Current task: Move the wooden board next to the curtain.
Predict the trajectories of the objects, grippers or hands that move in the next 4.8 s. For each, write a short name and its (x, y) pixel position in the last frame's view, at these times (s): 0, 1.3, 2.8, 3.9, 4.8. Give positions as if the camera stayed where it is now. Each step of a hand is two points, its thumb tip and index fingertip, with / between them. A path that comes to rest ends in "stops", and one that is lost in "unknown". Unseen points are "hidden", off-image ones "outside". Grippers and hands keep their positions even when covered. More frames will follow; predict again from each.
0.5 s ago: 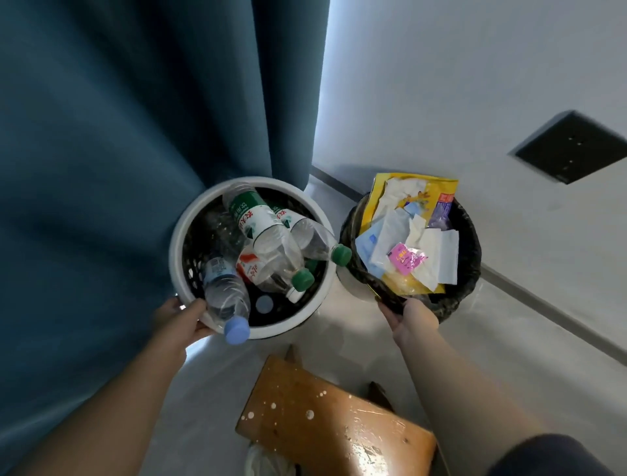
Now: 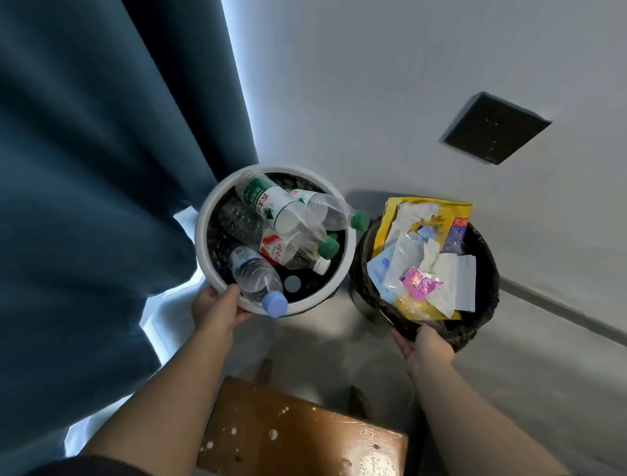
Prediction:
white basket of plastic bottles: (276, 240) (303, 211) stops
wooden board (small stool): (304, 438) (303, 454) hidden (120, 419) (120, 419)
left hand: (238, 289)/(235, 282) (247, 379)/(237, 384) unknown
right hand: (415, 329)/(424, 325) (364, 416)/(375, 418) unknown

